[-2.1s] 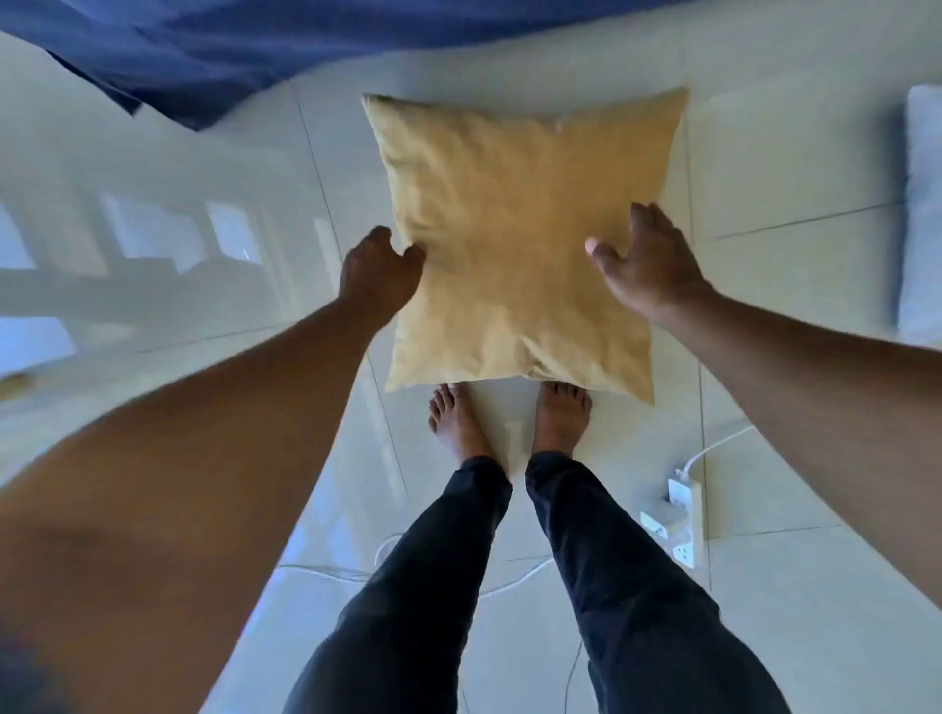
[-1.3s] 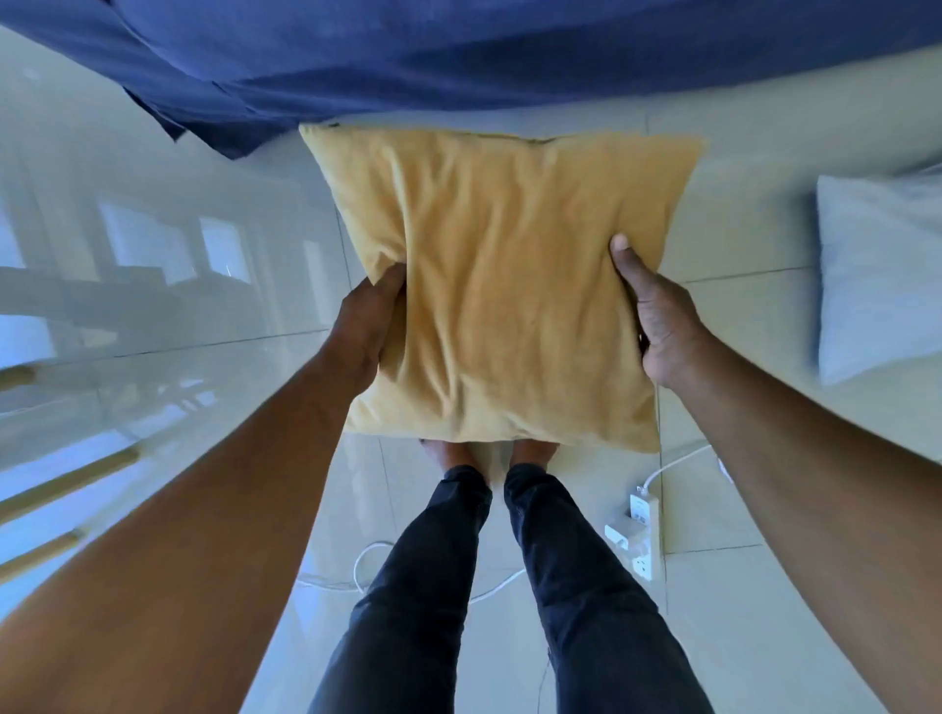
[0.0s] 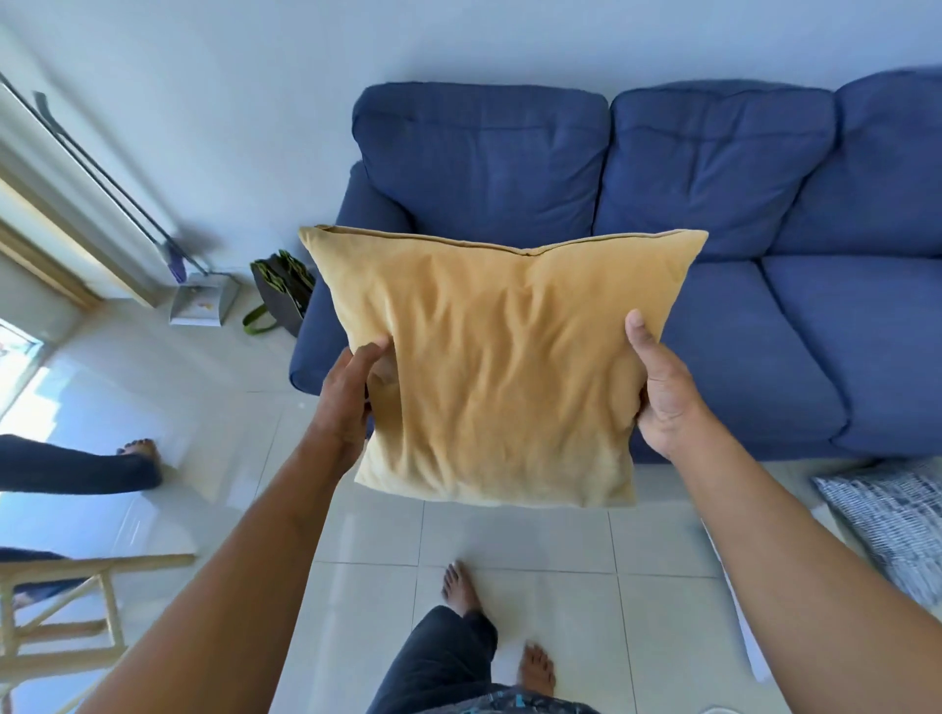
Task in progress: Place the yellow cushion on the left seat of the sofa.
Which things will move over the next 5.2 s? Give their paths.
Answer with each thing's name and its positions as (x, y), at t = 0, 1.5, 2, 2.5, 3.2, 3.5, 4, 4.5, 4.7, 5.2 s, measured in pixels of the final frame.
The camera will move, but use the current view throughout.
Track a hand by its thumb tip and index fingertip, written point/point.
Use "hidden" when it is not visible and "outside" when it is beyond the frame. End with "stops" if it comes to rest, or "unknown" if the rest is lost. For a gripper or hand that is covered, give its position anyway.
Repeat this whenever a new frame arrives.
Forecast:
yellow cushion: (505, 368) (498, 253) (496, 257) (498, 246) (497, 256) (495, 254) (496, 264) (495, 268) (492, 266) (488, 257)
left hand: (387, 337)/(391, 335) (422, 166)/(417, 172) (428, 164)/(427, 159) (426, 156)/(423, 155) (414, 140)/(415, 144) (409, 136)/(409, 141) (409, 136)/(408, 142) (411, 137)/(407, 149) (409, 144)/(404, 165) (465, 169)/(451, 173)
right hand: (625, 308)/(605, 317) (558, 170)/(560, 171) (548, 169)/(546, 171) (548, 163)/(546, 162) (554, 137)/(554, 144) (562, 134)/(563, 140) (561, 139)/(563, 144) (560, 136)/(564, 151) (564, 136)/(564, 149) (562, 173)/(581, 181)

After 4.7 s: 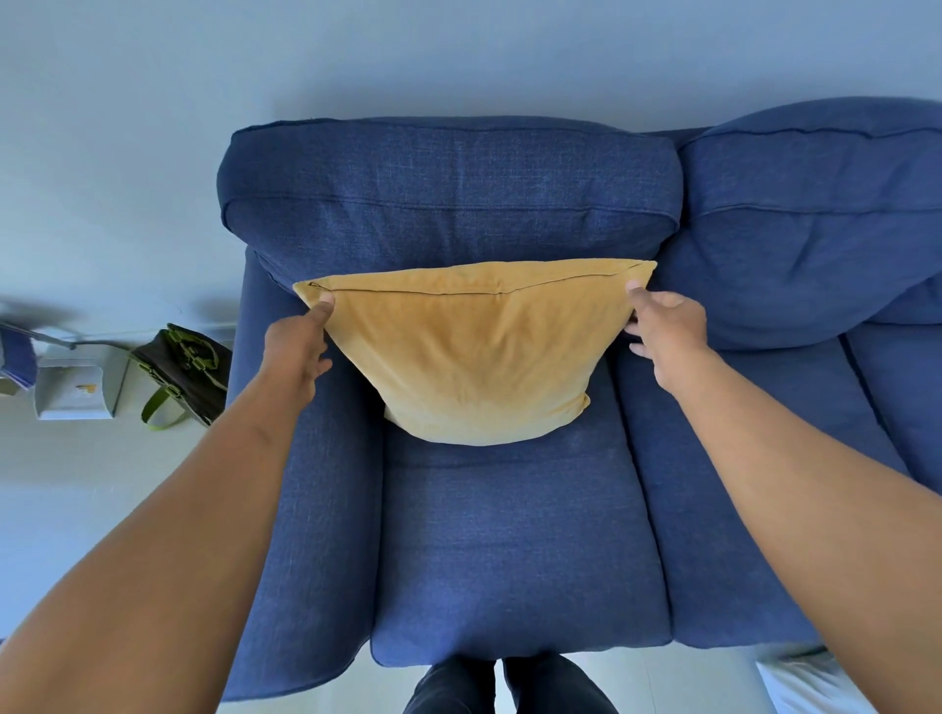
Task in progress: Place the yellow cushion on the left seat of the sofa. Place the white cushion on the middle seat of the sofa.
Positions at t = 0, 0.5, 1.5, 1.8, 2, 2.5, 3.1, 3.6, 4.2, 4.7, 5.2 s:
white cushion: (814, 686) (814, 686) (814, 686) (814, 686) (814, 686) (814, 686) (814, 686) (814, 706) outside outside outside
left hand: (332, 296)/(329, 318) (453, 392)/(422, 369) outside outside outside outside outside/(926, 688) (899, 696)/(853, 669) outside outside outside
right hand: (630, 277)/(630, 301) (640, 383)/(664, 366) outside outside outside outside outside outside outside outside outside

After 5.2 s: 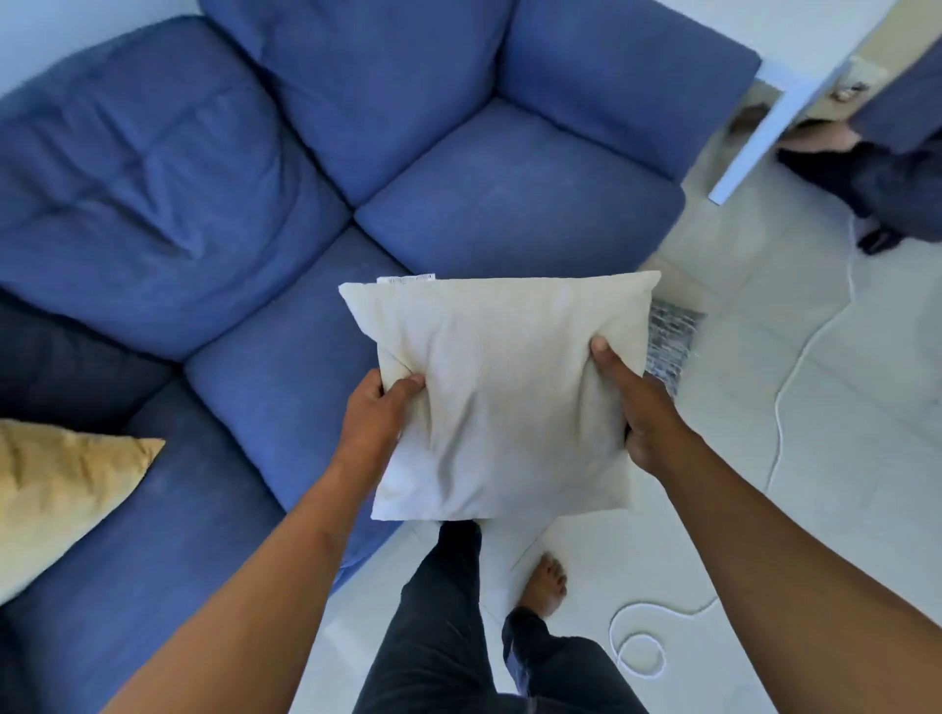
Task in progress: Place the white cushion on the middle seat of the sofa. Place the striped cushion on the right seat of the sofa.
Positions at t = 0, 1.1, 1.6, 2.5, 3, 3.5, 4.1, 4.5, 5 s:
white cushion: (506, 395) (271, 281) (247, 284) (248, 278) (248, 292) stops
left hand: (418, 376)/(414, 374) (137, 289)/(140, 288) (141, 305)/(141, 305) (45, 270)/(62, 277) (199, 249)/(203, 260) (462, 209)/(435, 185) (724, 234)/(699, 202) (709, 255)/(686, 233) (641, 309)/(622, 299)
right hand: (591, 339)/(587, 348) (218, 158)/(259, 174) (216, 199)/(244, 194) (223, 135)/(241, 156) (313, 183)/(343, 171) (535, 200)/(567, 176) (789, 238)/(823, 233) (775, 264)/(802, 267) (682, 328)/(702, 335)

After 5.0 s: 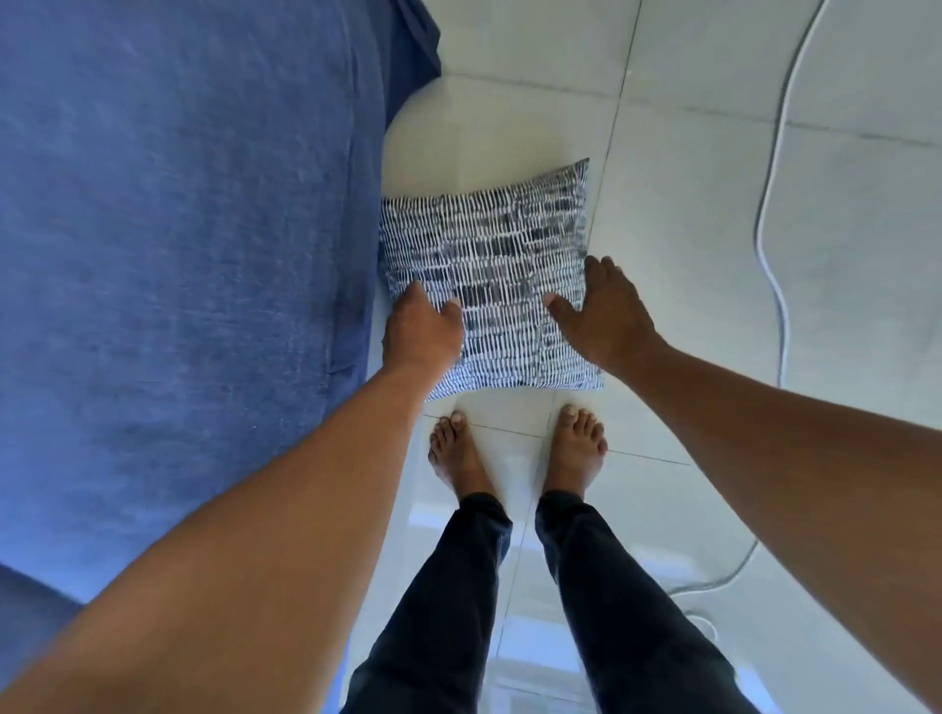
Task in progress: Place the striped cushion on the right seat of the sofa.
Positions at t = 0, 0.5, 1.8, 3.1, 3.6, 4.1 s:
black and white striped cushion: (493, 283) (493, 280) hidden outside outside outside
left hand: (449, 297)/(411, 280) (431, 265)/(408, 286) unknown
right hand: (544, 295)/(592, 264) (534, 252)/(567, 268) unknown

